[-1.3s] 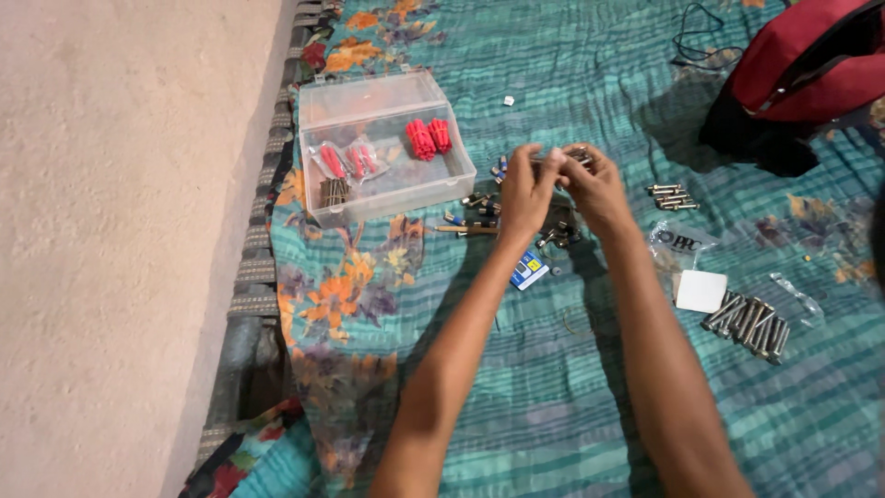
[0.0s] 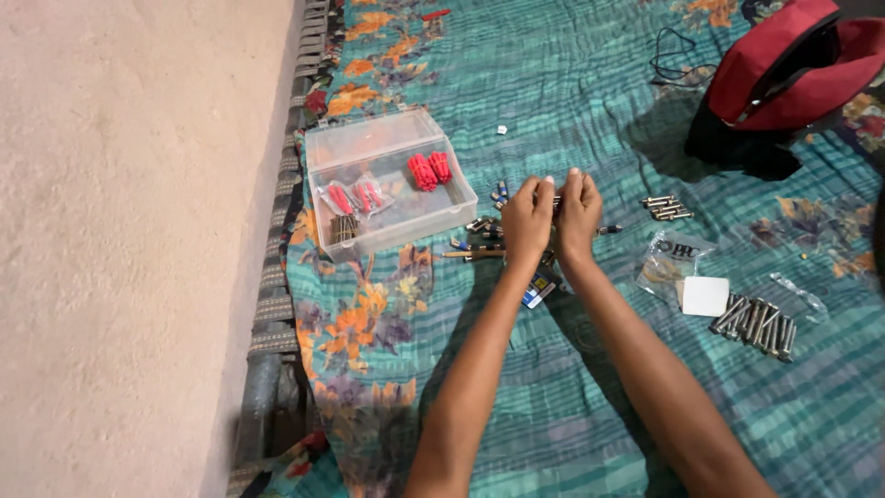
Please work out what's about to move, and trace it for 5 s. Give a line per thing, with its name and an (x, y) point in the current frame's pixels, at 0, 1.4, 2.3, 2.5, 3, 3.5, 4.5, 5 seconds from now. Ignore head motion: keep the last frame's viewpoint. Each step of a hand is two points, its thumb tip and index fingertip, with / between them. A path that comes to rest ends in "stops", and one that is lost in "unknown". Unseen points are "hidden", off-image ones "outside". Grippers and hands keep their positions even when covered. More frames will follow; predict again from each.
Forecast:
bundle of long metal screws: (556, 203) (541, 205) (539, 203) (533, 209) (517, 201) (525, 223) (520, 210) (533, 210)
single long metal screw: hidden hidden hidden hidden (549, 228) (554, 198) hidden hidden
left hand: (547, 180)/(547, 195) (525, 179)/(521, 197) (529, 170)/(523, 187) (525, 179)/(518, 196) (504, 174)/(497, 196) (528, 191)/(521, 202) (511, 178)/(505, 189) (523, 176)/(525, 195)
right hand: (575, 171)/(567, 194) (563, 172)/(544, 196) (554, 169)/(544, 190) (538, 176)/(536, 197) (560, 238)/(575, 230) (556, 187)/(563, 191) (532, 176)/(536, 196) (549, 172)/(548, 195)

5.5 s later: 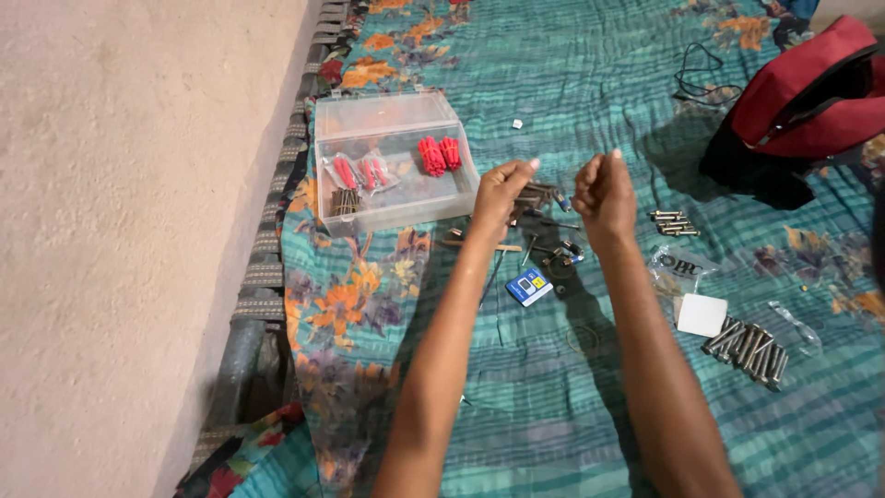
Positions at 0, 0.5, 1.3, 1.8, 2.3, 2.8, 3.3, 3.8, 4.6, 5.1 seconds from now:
bundle of long metal screws: (534, 195) (546, 219) (547, 218) (543, 216) (552, 220) (546, 225) (544, 221) (542, 217) (522, 205) (526, 212)
left hand: (534, 162)/(529, 182) (563, 187)/(573, 202) (561, 189)/(552, 203) (556, 188)/(552, 201) (567, 192)/(553, 207) (560, 201)/(549, 207) (562, 194)/(545, 209) (558, 187)/(545, 206) (535, 176)/(523, 190) (542, 185)/(533, 200)
right hand: (619, 149)/(594, 177) (599, 151)/(585, 193) (565, 171)/(603, 122) (564, 174)/(577, 139) (598, 147)/(632, 123) (574, 172)/(566, 167) (603, 152)/(582, 151) (608, 150)/(588, 145) (562, 185)/(561, 194) (579, 170)/(574, 200)

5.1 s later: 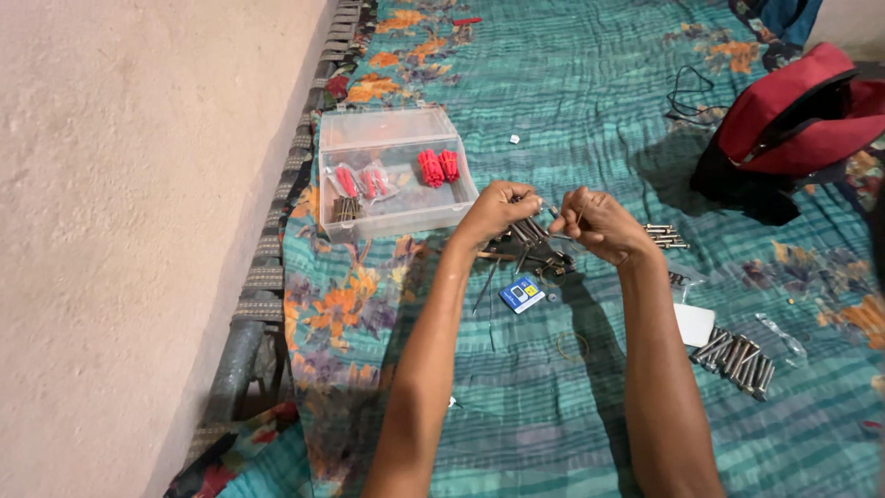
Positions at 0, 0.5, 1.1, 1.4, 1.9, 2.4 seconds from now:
bundle of long metal screws: (524, 228) (524, 233) (512, 209) (521, 193) (539, 191) (529, 189)
thin rubber band: (552, 210) (558, 215) (572, 198) (548, 193) (541, 189) (535, 186)
left hand: (539, 202)/(531, 217) (540, 203)/(519, 217) (514, 176)/(511, 196) (508, 159)/(502, 174) (521, 159)/(524, 176) (507, 169)/(516, 187)
right hand: (574, 190)/(571, 218) (558, 204)/(554, 218) (572, 195)/(561, 176) (535, 215)/(534, 171) (523, 207)/(536, 187) (540, 215)/(550, 178)

